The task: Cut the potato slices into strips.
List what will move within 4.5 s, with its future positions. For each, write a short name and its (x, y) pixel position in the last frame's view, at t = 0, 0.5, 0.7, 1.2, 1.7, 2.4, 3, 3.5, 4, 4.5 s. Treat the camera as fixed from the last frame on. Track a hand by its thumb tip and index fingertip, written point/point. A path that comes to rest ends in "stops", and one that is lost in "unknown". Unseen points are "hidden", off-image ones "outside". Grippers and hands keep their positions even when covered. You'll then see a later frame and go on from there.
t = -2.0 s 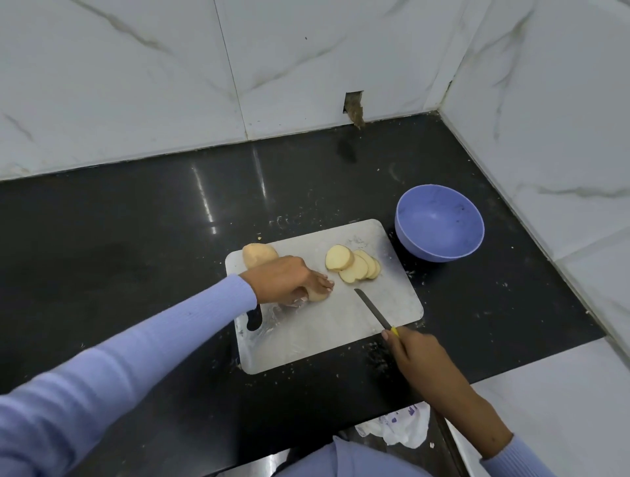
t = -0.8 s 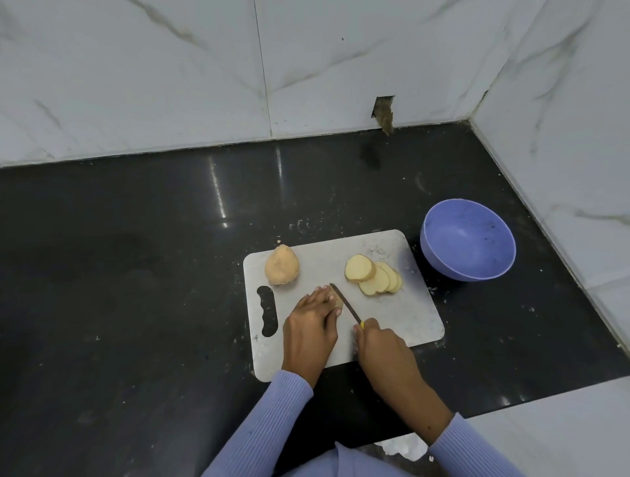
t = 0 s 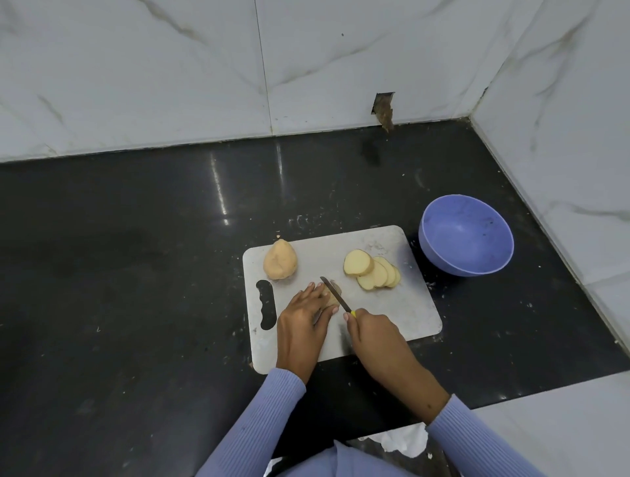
knife with yellow handle: (348, 308) (366, 338) (370, 341) (346, 311) (348, 317) (371, 342) (358, 319) (343, 313) (366, 346) (350, 323)
right hand: (344, 307)/(351, 320) (365, 341)/(372, 347) (368, 343)/(375, 354) (342, 311)/(350, 325) (346, 315)/(354, 326) (370, 344)/(378, 352) (355, 320)/(363, 340) (339, 312)/(347, 325) (365, 349)/(372, 356) (347, 322)/(355, 337)

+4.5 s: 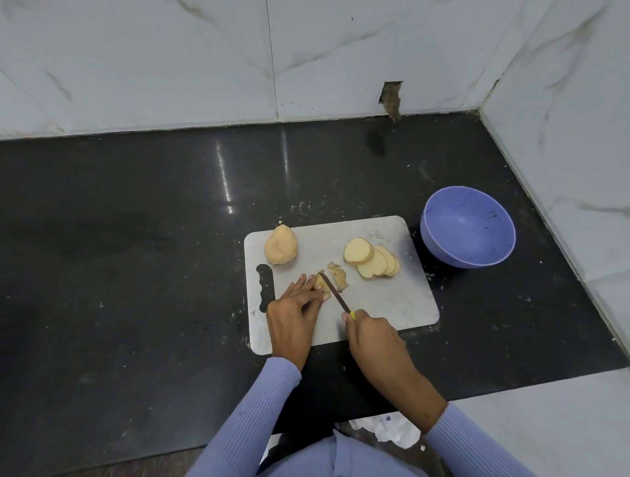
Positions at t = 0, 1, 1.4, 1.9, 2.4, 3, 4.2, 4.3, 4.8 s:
knife with yellow handle: (348, 309) (338, 304) (359, 325) (338, 305) (337, 304) (345, 322) (337, 258) (349, 255) (336, 257)
cut potato end piece with skin: (331, 280) (330, 279) (331, 279) (330, 279) (330, 278) (331, 279) (315, 284) (322, 284) (316, 283)
left hand: (324, 299)/(319, 289) (321, 300)/(318, 289) (320, 297)/(318, 287) (314, 299)/(312, 291) (317, 293)/(312, 290) (318, 294)/(313, 291) (319, 299)/(312, 265) (324, 299)/(320, 262) (312, 305)/(310, 269)
right hand: (344, 308)/(352, 323) (336, 304)/(344, 314) (355, 326)/(364, 337) (336, 304)/(342, 316) (333, 304)/(341, 315) (344, 324)/(354, 329) (333, 275)/(335, 277) (346, 274)/(346, 275) (332, 271)/(335, 270)

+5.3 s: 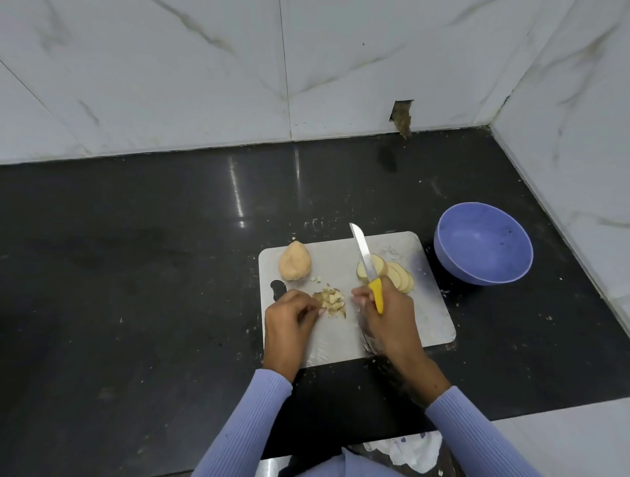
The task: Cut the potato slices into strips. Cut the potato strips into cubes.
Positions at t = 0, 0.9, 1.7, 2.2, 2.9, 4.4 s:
knife with yellow handle: (372, 275) (411, 272) (406, 263) (422, 271) (400, 273) (411, 325)
small stack of potato slices: (371, 267) (374, 269) (378, 268) (368, 284) (365, 280) (372, 320)
single potato slice: hidden (414, 267) (421, 268) (419, 271) (392, 266) (392, 266)
left hand: (318, 311)/(322, 304) (371, 287)/(384, 251) (380, 284)/(386, 260) (374, 298)/(378, 267) (368, 297)/(371, 254) (375, 345)/(370, 316)
right hand: (365, 295)/(361, 291) (386, 293)/(402, 288) (387, 279)/(403, 276) (400, 282)/(415, 289) (385, 287)/(398, 289) (404, 332)/(411, 337)

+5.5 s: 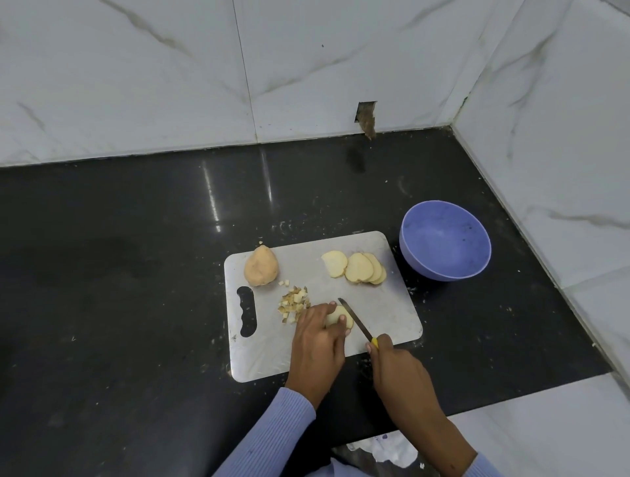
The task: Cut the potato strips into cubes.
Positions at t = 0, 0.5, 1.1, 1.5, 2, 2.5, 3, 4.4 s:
knife with yellow handle: (369, 336) (386, 360) (366, 338) (386, 357) (363, 335) (386, 356) (358, 333) (379, 368)
right hand: (368, 340)/(373, 347) (382, 365)/(389, 371) (364, 341)/(373, 352) (384, 363)/(392, 376) (360, 334)/(367, 345) (386, 360)/(393, 373) (356, 334)/(363, 343) (377, 371)/(385, 384)

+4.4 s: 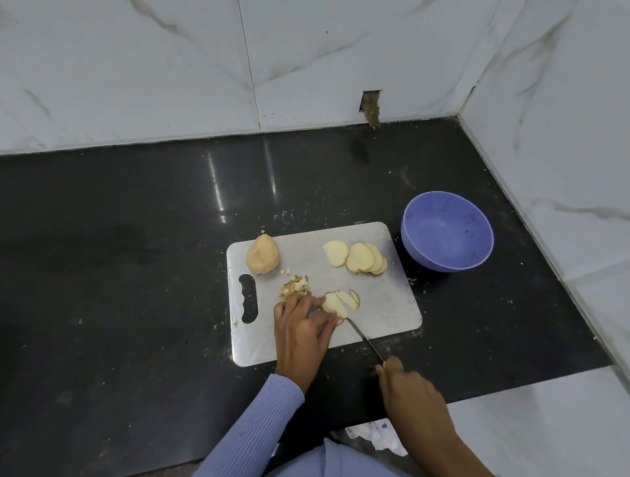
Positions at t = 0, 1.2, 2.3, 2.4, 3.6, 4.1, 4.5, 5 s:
knife with yellow handle: (378, 356) (375, 352) (372, 355) (376, 357) (373, 353) (351, 330) (373, 356) (377, 293)
left hand: (339, 319)/(335, 314) (334, 318)/(331, 317) (335, 317)/(330, 317) (334, 316)/(330, 317) (329, 319)/(329, 319) (331, 320)/(327, 316) (329, 318)/(327, 314) (330, 313)/(341, 282)
right hand: (376, 359)/(383, 371) (374, 353)/(382, 366) (370, 358)/(376, 362) (372, 358)/(378, 364) (370, 353)/(374, 363) (350, 330)/(358, 334) (372, 359)/(380, 361) (360, 313)/(376, 314)

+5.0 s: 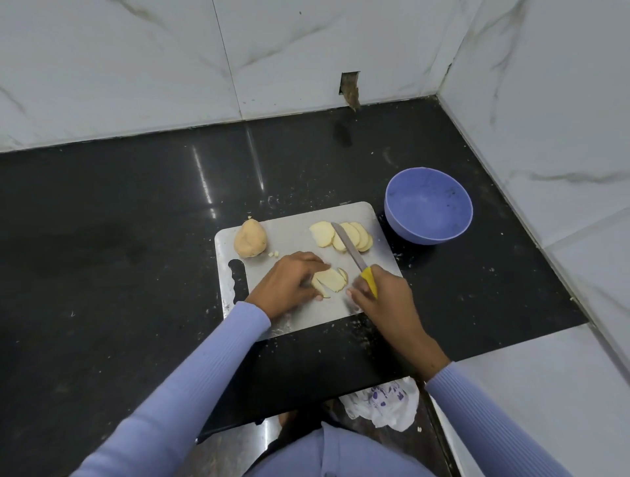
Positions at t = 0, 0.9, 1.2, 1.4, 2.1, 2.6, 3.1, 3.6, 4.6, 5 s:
knife with yellow handle: (363, 268) (351, 255) (343, 252) (349, 251) (348, 256) (347, 255) (363, 256) (355, 285) (361, 298) (346, 290)
left hand: (319, 292)/(328, 261) (320, 292)/(319, 252) (324, 294)/(319, 271) (327, 294)/(319, 270) (307, 276)/(315, 267) (308, 267)/(320, 260) (326, 289)/(328, 263) (331, 289)/(329, 283) stops
right hand: (348, 288)/(363, 288) (346, 283)/(343, 265) (340, 270)/(333, 260) (346, 267)/(339, 260) (336, 284)/(336, 262) (337, 282)/(337, 262) (347, 277)/(354, 275) (352, 288)/(359, 299) (356, 298)/(361, 309) (343, 289)/(349, 299)

